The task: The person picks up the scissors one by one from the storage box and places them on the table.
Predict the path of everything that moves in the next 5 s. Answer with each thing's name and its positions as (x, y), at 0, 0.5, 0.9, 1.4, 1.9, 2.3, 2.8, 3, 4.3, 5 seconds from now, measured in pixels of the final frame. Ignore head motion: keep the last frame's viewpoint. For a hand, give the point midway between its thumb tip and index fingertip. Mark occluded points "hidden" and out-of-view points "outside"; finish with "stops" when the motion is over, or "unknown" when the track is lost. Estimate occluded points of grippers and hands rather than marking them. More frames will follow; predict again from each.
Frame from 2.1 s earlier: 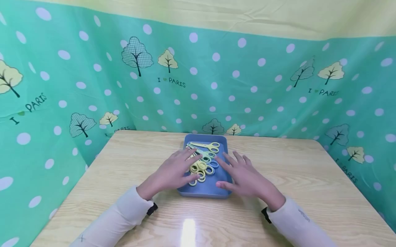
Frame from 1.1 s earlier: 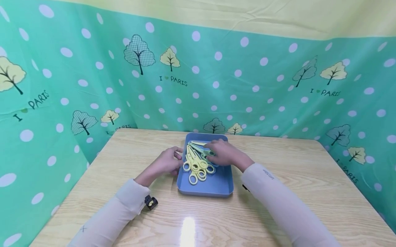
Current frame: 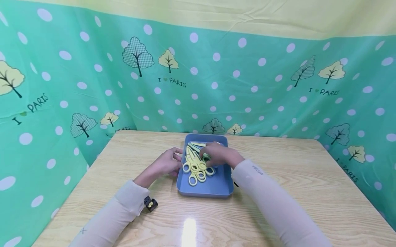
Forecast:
green scissors: (199, 151) (199, 148) (205, 141) (222, 133) (236, 136) (239, 142) (238, 145) (239, 148) stops
right hand: (200, 163) (200, 163) (205, 156) (219, 148) (231, 149) (233, 155) (234, 155) (235, 155) (206, 156) (186, 168)

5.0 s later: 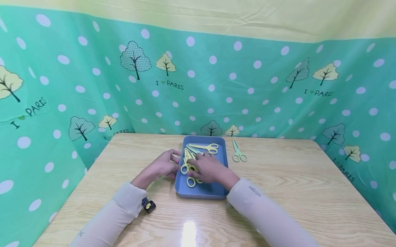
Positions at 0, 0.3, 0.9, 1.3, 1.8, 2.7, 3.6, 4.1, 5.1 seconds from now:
yellow scissors: (191, 159) (191, 159) (191, 158) (191, 156) (195, 150) (222, 140) (245, 142) (251, 144) (249, 146)
right hand: (184, 169) (184, 171) (188, 172) (189, 172) (192, 166) (216, 154) (240, 153) (247, 155) (245, 156)

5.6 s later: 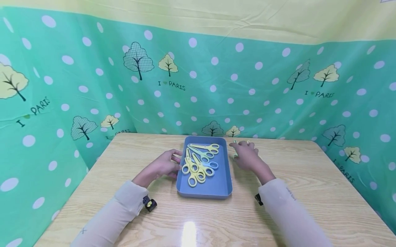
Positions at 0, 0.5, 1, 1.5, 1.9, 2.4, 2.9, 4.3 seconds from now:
yellow scissors: (199, 165) (199, 165) (199, 165) (197, 162) (196, 161) (199, 161) (202, 154) (243, 140)
right hand: (231, 152) (212, 158) (199, 170) (194, 174) (193, 175) (194, 175) (197, 169) (236, 153)

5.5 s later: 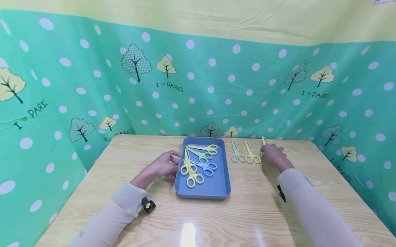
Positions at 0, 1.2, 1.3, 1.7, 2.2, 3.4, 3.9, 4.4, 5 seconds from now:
yellow scissors: (265, 143) (260, 146) (264, 154) stops
right hand: (262, 154) (260, 158) (256, 156) (238, 148) (218, 153) (199, 173) (200, 173) (200, 175) (201, 177)

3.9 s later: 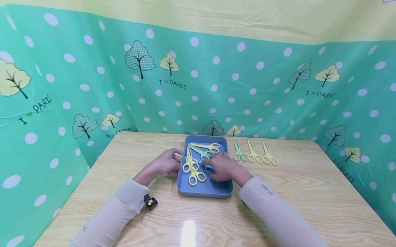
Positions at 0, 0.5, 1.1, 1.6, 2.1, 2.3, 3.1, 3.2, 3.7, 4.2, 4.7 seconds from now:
blue scissors: (204, 164) (204, 164) (204, 163) (204, 160) (208, 153) (211, 150) (238, 137) (241, 137) (257, 139) (274, 139) (282, 144)
right hand: (202, 172) (202, 174) (204, 176) (206, 173) (210, 166) (214, 162) (234, 151) (237, 150) (252, 152) (268, 151) (278, 154)

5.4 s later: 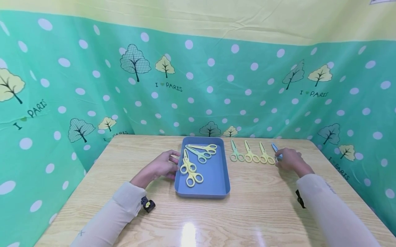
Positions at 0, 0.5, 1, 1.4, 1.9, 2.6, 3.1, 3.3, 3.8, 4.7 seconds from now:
right hand: (276, 162) (275, 162) (276, 160) (267, 155) (246, 152) (218, 152) (205, 153) (202, 155) (197, 159) (195, 165)

